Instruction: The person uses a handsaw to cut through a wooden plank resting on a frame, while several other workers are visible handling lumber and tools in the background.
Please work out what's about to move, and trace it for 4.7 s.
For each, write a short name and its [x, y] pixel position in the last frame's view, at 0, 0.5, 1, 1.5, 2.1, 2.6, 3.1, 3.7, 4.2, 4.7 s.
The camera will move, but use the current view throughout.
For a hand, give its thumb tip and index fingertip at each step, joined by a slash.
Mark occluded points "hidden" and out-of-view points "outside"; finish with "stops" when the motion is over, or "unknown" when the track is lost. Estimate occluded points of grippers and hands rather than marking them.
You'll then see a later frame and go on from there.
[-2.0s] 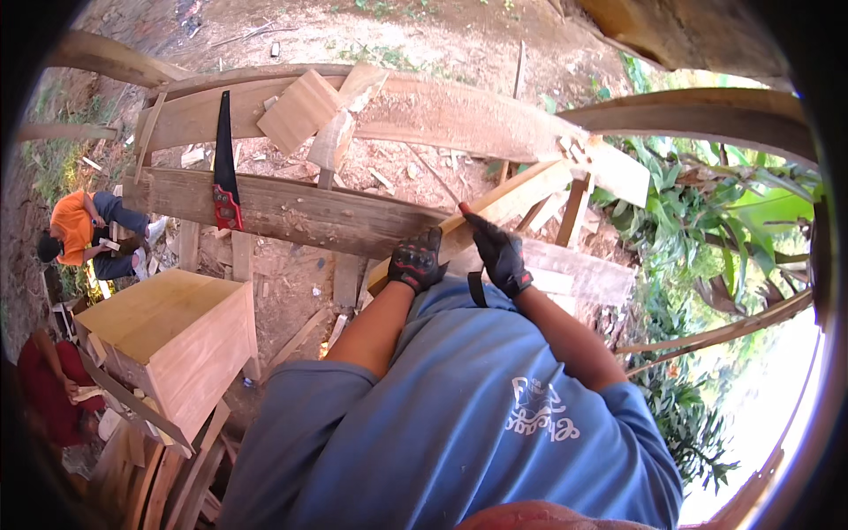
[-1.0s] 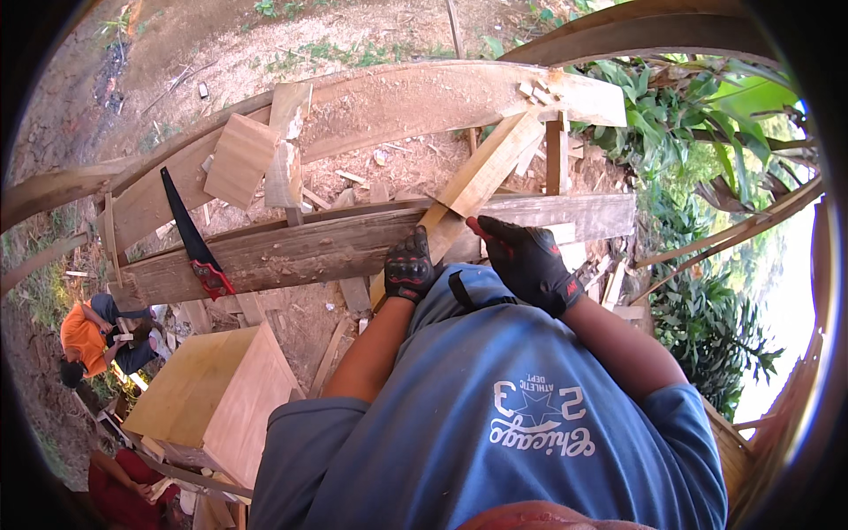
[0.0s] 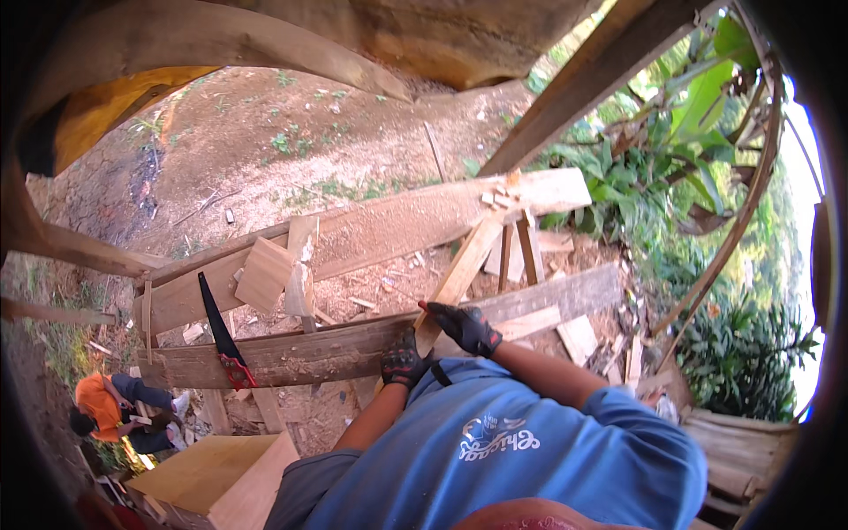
narrow handsaw with red handle: [419, 303] [424, 304] [428, 303] [446, 307] [431, 303] [421, 307] [414, 294] [422, 302] [450, 325] [458, 323]
short thick wooden plank: [445, 297] [447, 286] [448, 282] [452, 272] [447, 286] [451, 283] [454, 279] [451, 282] [447, 278] [459, 288]
right hand: [438, 320]/[426, 306] [434, 316]/[423, 306] [429, 314]/[428, 307] [450, 326]/[452, 318] [433, 320]/[431, 308] [431, 319]/[422, 304] [421, 309]/[418, 303] [443, 317]/[430, 306] [467, 339]/[460, 325] [473, 327]/[471, 326]

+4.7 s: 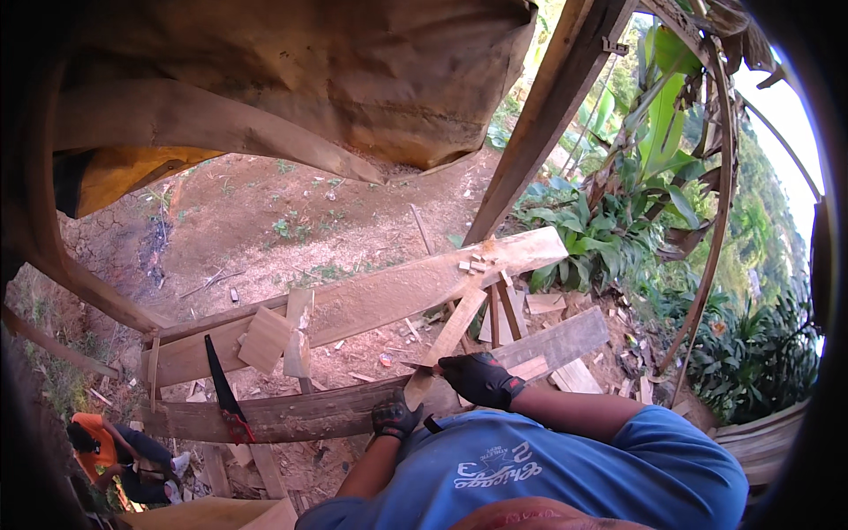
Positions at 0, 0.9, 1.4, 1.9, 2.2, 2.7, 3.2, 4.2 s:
narrow handsaw with red handle: [432, 370] [414, 368] [403, 360] [404, 359] [405, 359] [419, 363] [449, 383] [415, 357]
short thick wooden plank: [443, 348] [446, 359] [441, 343] [439, 343] [442, 339] [430, 362] [428, 372] [433, 372]
right hand: [445, 371]/[445, 373] [426, 381]/[415, 369] [412, 370]/[407, 360] [418, 370]/[410, 362] [407, 365]/[410, 362] [441, 358]/[435, 353] [485, 390]/[470, 378] [432, 354]/[433, 354]

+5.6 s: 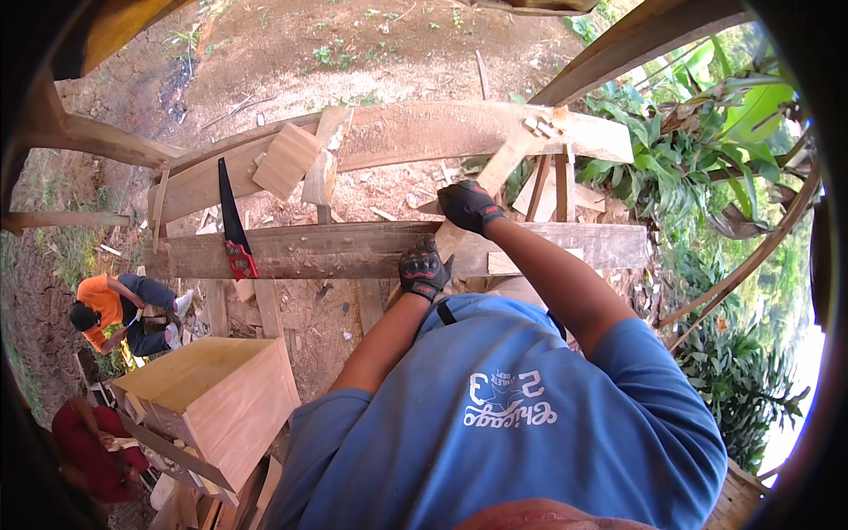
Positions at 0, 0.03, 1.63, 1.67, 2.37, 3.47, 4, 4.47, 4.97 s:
narrow handsaw with red handle: [436, 207] [433, 207] [565, 137] [581, 136] [618, 150] [577, 135] [575, 195] [584, 198] [615, 196]
short thick wooden plank: [464, 212] [463, 210] [465, 218] [463, 219] [391, 188] [468, 185] [477, 192] [498, 183] [455, 190]
left hand: [452, 257]/[429, 237] [450, 257]/[426, 237] [444, 254]/[424, 230] [441, 256]/[421, 231] [390, 243]/[386, 233] [483, 201]/[502, 180] [476, 276]/[418, 226] [454, 251]/[429, 182] [442, 210]/[430, 206]
right hand: [443, 204]/[446, 203] [440, 204]/[442, 203] [622, 175]/[603, 156] [637, 176]/[619, 157] [651, 189]/[639, 175] [565, 211]/[576, 159] [568, 183]/[566, 172] [579, 178]/[579, 174] [636, 199]/[630, 189]

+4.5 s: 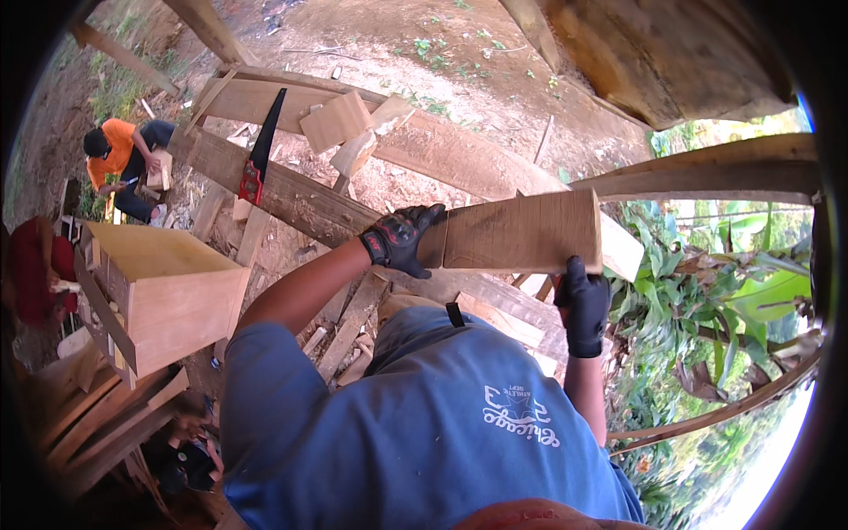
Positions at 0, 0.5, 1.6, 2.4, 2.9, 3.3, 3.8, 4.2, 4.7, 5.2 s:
narrow handsaw with red handle: [559, 284] [590, 295] [500, 254] [501, 253] [494, 250] [504, 263] [487, 247] [464, 216] [438, 207] [432, 206]
short thick wooden plank: [493, 235] [459, 223] [455, 234] [456, 235] [454, 238] [460, 232] [459, 229] [458, 232] [457, 232] [444, 237]
left hand: [428, 273]/[438, 204] [438, 234]/[431, 226] [444, 267]/[427, 245] [446, 266]/[428, 249] [446, 268]/[430, 247] [446, 269]/[428, 247] [444, 268]/[425, 245] [444, 267]/[429, 247] stops
right hand: [563, 264]/[566, 261] [607, 307]/[607, 296] [537, 311]/[542, 276] [552, 313]/[546, 276] [547, 314]/[526, 269] [554, 333]/[534, 286] [518, 308]/[507, 265] [479, 244]/[472, 222] [451, 221]/[448, 213] [443, 216]/[444, 207]

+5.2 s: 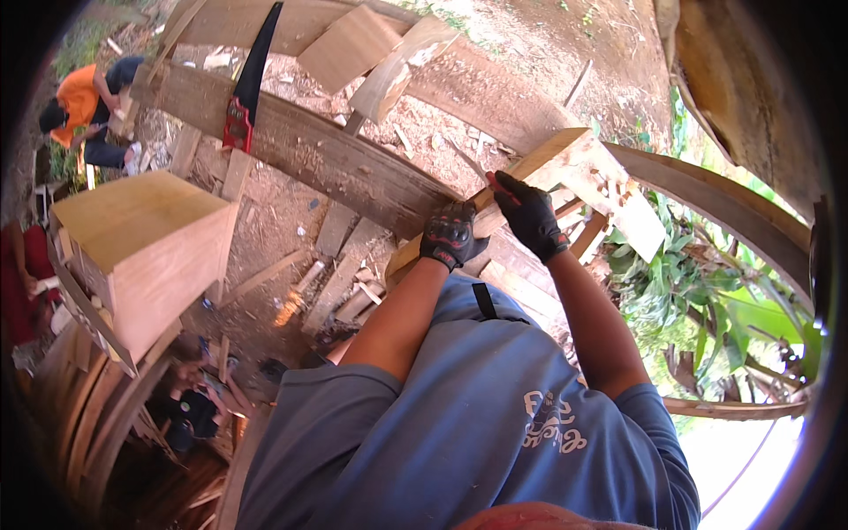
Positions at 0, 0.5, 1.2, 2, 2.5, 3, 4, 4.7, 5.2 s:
narrow handsaw with red handle: [484, 174] [479, 174] [481, 175] [527, 225] [526, 220] [496, 188] [479, 174] stops
left hand: [486, 237]/[470, 208] [488, 229]/[476, 205] [489, 231]/[476, 208] [487, 229]/[475, 208] [484, 234]/[471, 211] [488, 237]/[475, 209] [484, 212]/[477, 197] [483, 225]/[472, 207] [482, 227]/[472, 206]
right hand: [498, 191]/[497, 175] [498, 182]/[501, 170] [500, 184]/[499, 173] [565, 254]/[560, 230] [557, 240]/[551, 220] [520, 212]/[512, 195] [503, 175]/[499, 165] [513, 194]/[506, 179] [521, 211]/[518, 190]

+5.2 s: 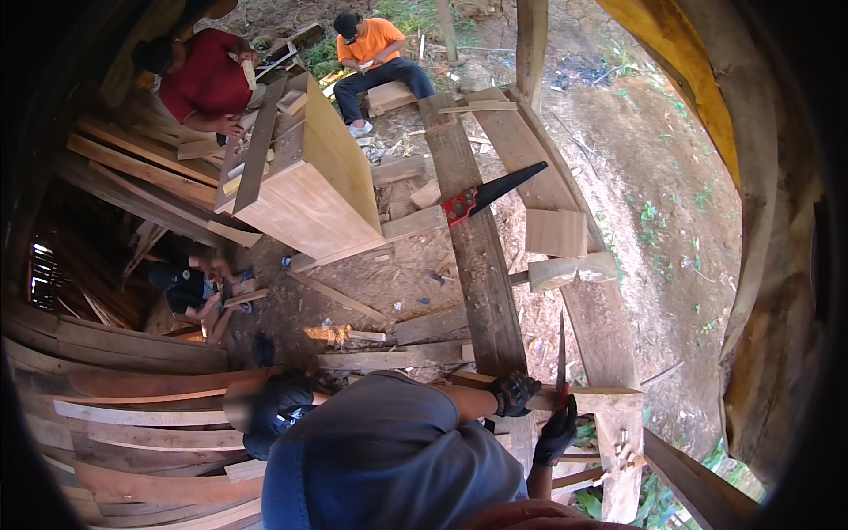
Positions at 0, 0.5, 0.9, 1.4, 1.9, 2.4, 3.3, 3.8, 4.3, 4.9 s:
narrow handsaw with red handle: [562, 371] [561, 371] [562, 372] [561, 372] [561, 372] [562, 371] [562, 371] [561, 373] [561, 369] [566, 428]
right hand: [563, 410]/[571, 398] [566, 409]/[573, 398] [566, 408]/[574, 397] [566, 408]/[573, 397] [566, 409]/[573, 397] [567, 409]/[575, 396] [567, 409]/[574, 398] [569, 379]/[576, 376] [567, 386]/[574, 378] [571, 463]/[581, 452]

